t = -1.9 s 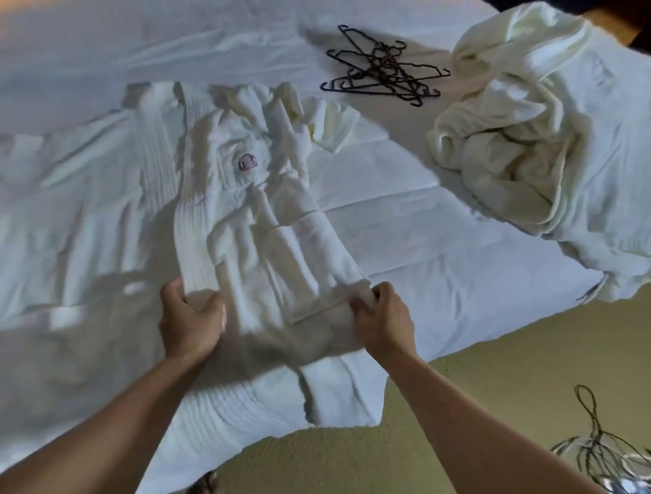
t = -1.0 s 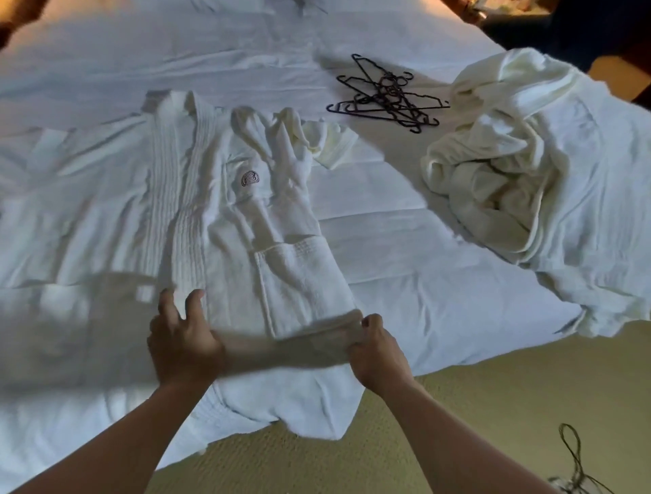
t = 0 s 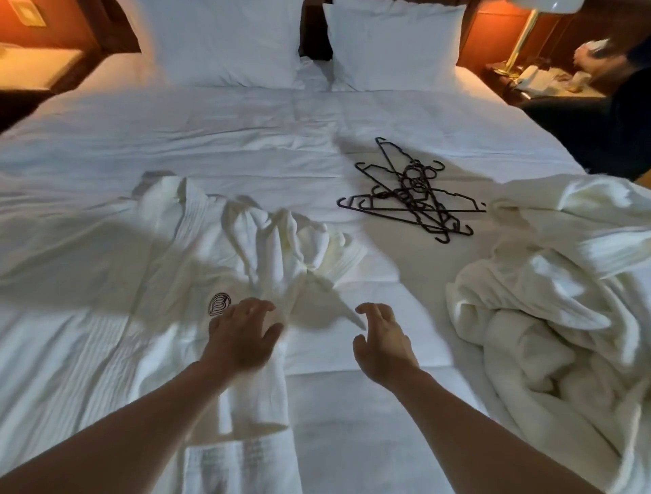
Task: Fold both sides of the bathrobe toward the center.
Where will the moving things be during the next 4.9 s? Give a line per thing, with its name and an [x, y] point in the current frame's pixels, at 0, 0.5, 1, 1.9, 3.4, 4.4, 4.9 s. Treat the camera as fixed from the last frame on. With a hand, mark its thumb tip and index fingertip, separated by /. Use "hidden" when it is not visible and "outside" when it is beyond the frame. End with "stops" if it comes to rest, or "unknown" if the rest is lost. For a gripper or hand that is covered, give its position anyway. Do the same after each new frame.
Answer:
white bathrobe with red chest logo: [142, 336] [142, 336] [210, 262] [279, 242] [214, 289] [202, 291] [196, 327]
left hand: [280, 323]/[272, 308] [295, 258]/[292, 250] [323, 241]/[320, 221] [342, 225]/[330, 207] [246, 197]/[252, 199] [233, 203]/[217, 187] [199, 285]/[186, 285]
right hand: [365, 339]/[356, 311] [362, 280]/[338, 251] [412, 236]/[413, 246] [423, 249]/[444, 233] [296, 232]/[301, 213] stops

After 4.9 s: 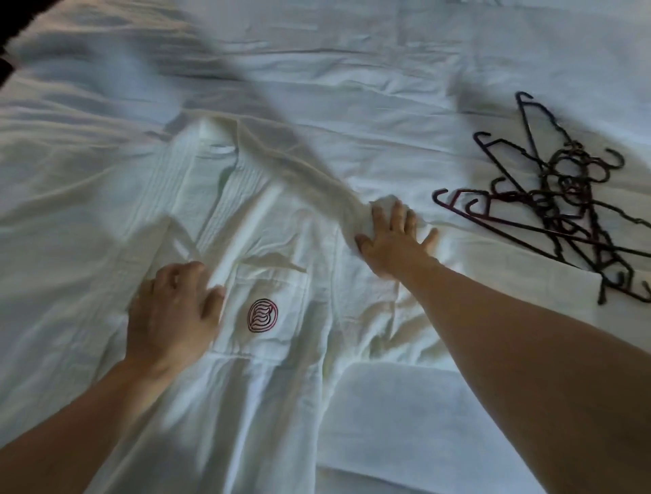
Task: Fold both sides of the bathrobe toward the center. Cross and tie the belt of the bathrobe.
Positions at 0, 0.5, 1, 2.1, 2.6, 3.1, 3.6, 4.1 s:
white bathrobe with red chest logo: [209, 336] [105, 389] [21, 493] outside outside outside outside outside
left hand: [216, 293]/[201, 286] [133, 434]/[97, 401] outside outside outside outside outside outside
right hand: [361, 237]/[376, 205] [305, 476]/[300, 484] outside outside outside outside outside outside

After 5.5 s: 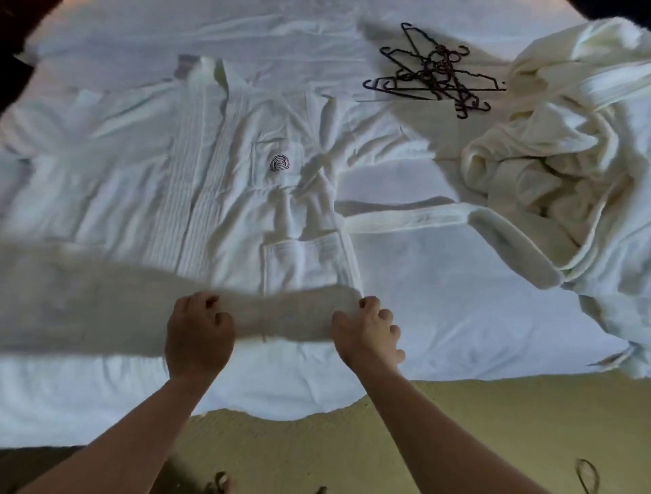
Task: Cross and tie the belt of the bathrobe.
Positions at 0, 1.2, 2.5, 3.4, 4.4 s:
white bathrobe with red chest logo: [188, 244] [158, 257] [184, 219] [201, 195] [201, 195]
white bathrobe belt: [427, 217] [427, 217] [427, 217] outside outside
left hand: [218, 320]/[216, 304] [92, 400]/[96, 379] [6, 269]/[6, 283] outside outside
right hand: [342, 314]/[358, 309] [249, 366]/[256, 312] [118, 315]/[158, 280] [26, 229]/[64, 206] [63, 205]/[75, 203]

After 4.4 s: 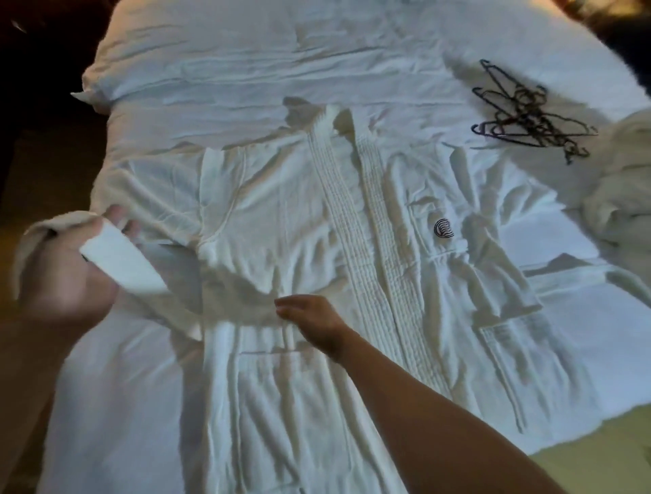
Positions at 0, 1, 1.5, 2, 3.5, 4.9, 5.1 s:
white bathrobe belt: [137, 280] [580, 249] outside outside [471, 260] [411, 283] [443, 272]
left hand: [99, 234]/[105, 228] [391, 244]/[376, 259] outside outside [508, 308]/[477, 277] [357, 329]/[367, 277] [419, 310]/[404, 262]
right hand: [281, 310]/[276, 301] [587, 209]/[576, 216] outside outside [562, 269]/[559, 268] [477, 314]/[476, 286] [518, 306]/[515, 298]

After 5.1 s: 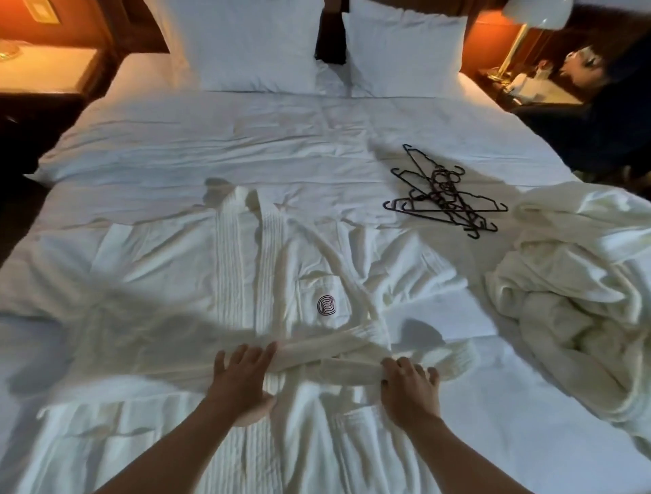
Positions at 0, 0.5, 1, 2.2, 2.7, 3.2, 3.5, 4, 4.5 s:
white bathrobe belt: [310, 349] [424, 267] [407, 233] [122, 187] [168, 189] [203, 154] [220, 188] [208, 211] [198, 278]
left hand: [274, 392]/[271, 339] [298, 307]/[289, 288] [134, 215]/[144, 148] [139, 70]/[151, 88] [196, 65]/[191, 36] [185, 223]/[199, 227] [195, 184]/[221, 196] [187, 216]/[196, 241] [220, 246]/[186, 200]
right hand: [387, 390]/[388, 380] [417, 241]/[412, 260] [368, 69]/[365, 116] [256, 94]/[256, 110] [181, 153]/[170, 151] [247, 192]/[206, 186] [237, 222]/[229, 191] [254, 223]/[252, 237] [193, 208]/[161, 251]

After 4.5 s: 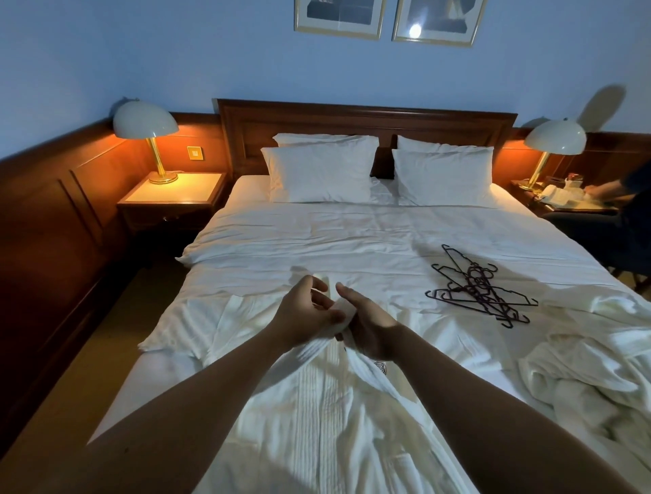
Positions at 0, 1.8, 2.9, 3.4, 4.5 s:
white bathrobe belt: [331, 328] [327, 411] [323, 409] [333, 406] [314, 417]
left hand: [344, 314]/[326, 292] [249, 391]/[246, 397] [281, 393]/[285, 383] [326, 381]/[330, 386] [310, 388]/[318, 399]
right hand: [332, 297]/[315, 314] [405, 398]/[408, 422] [385, 406]/[381, 409] [346, 386]/[338, 394] [334, 397]/[337, 391]

